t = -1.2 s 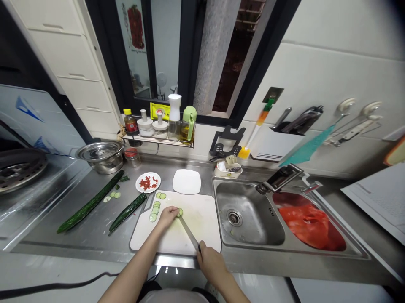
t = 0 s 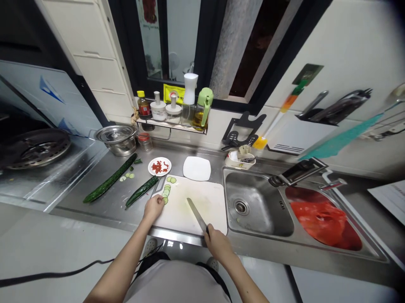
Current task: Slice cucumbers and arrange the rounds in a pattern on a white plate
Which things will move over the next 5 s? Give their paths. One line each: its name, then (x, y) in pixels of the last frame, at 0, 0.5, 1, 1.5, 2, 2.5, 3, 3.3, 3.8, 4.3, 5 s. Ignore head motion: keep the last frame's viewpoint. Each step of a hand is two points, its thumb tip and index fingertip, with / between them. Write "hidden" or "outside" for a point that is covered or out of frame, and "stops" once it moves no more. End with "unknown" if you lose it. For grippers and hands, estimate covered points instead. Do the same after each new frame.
black-handled kitchen knife: (202, 225) (202, 224) (205, 216) (205, 212) (203, 212) (202, 217) (201, 217) (201, 219) (199, 219) (198, 217) (200, 220)
cucumber slice: (173, 180) (173, 180) (173, 180) (176, 181) (185, 191) (186, 196) stops
left hand: (163, 201)/(163, 202) (161, 200)/(160, 196) (173, 182)/(171, 178) (173, 181)/(174, 179) (182, 192)/(183, 187) (184, 198)/(185, 191) stops
right hand: (207, 232)/(207, 233) (207, 233)/(207, 233) (209, 224)/(210, 225) (206, 218)/(208, 221) (205, 217)/(207, 219) (204, 222)/(206, 225) (203, 222)/(205, 224) (204, 225)/(205, 226) (203, 227)/(204, 227) (201, 223)/(202, 223) (204, 229)/(205, 228)

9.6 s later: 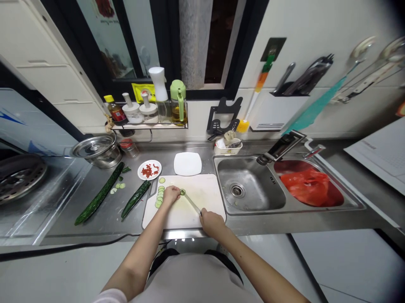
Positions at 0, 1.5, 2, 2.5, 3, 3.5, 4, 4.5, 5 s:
black-handled kitchen knife: (197, 210) (203, 202) (203, 203) (203, 203) (203, 204) (203, 204) (198, 207) stops
cucumber slice: (182, 192) (162, 206) (158, 206) (158, 207) (158, 207) (158, 207) hidden hidden hidden
cucumber slice: (162, 180) (162, 180) (162, 180) (162, 180) (161, 180) (166, 182) (179, 189) stops
left hand: (180, 192)/(180, 192) (160, 206)/(159, 205) (155, 207)/(154, 206) (155, 201)/(155, 196) (161, 181)/(160, 180) (162, 181)/(163, 180) (174, 189)/(176, 187) stops
right hand: (201, 215)/(202, 215) (203, 205)/(206, 208) (203, 207)/(206, 209) (204, 206)/(206, 209) (203, 207)/(206, 209) (203, 207)/(206, 209) (200, 211)/(203, 213) (197, 212)/(199, 213) (200, 214)/(202, 214)

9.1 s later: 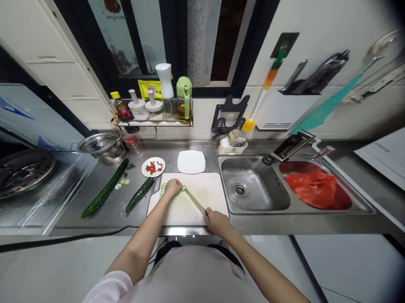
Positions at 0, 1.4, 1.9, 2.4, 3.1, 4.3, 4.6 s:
black-handled kitchen knife: (201, 208) (203, 210) (213, 202) (220, 200) (219, 196) stops
cucumber slice: (184, 188) (160, 208) (163, 200) stops
left hand: (181, 187)/(181, 186) (158, 206)/(158, 204) (160, 201)/(160, 200) (165, 201)/(165, 201) (172, 200)/(174, 200) (179, 169)/(181, 167) (179, 169)/(180, 167)
right hand: (206, 215)/(207, 215) (207, 215)/(209, 217) (214, 202)/(215, 205) (221, 199)/(222, 198) (216, 176)/(218, 175) (207, 162)/(206, 161) (207, 161)/(207, 160)

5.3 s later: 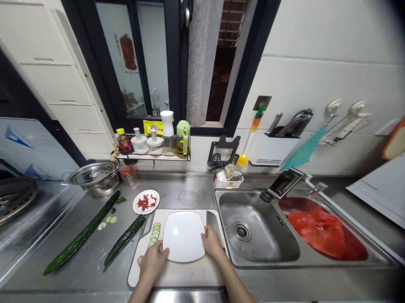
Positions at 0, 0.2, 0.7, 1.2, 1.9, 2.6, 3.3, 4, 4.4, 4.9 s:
white square plate: (184, 237) (184, 242) (183, 245) (182, 247) stops
cucumber slice: (152, 245) (152, 245) (152, 245) (152, 245) (147, 262) (154, 252) (171, 229) (172, 223) (176, 223) (175, 220)
left hand: (165, 247)/(165, 247) (166, 252)/(165, 254) (165, 255)/(165, 257) (157, 259)/(157, 249) (146, 260)/(146, 257) (156, 245)/(153, 244) (170, 222)/(168, 218) (173, 215)/(174, 212) (177, 218)/(172, 206) (178, 218)/(173, 206)
right hand: (204, 234)/(202, 230) (205, 238)/(203, 235) (204, 241)/(203, 236) (204, 244)/(205, 233) (204, 246)/(203, 233) (202, 241)/(201, 233) (180, 222)/(177, 217) (182, 217)/(178, 217) (181, 220)/(177, 220) (180, 221)/(177, 222)

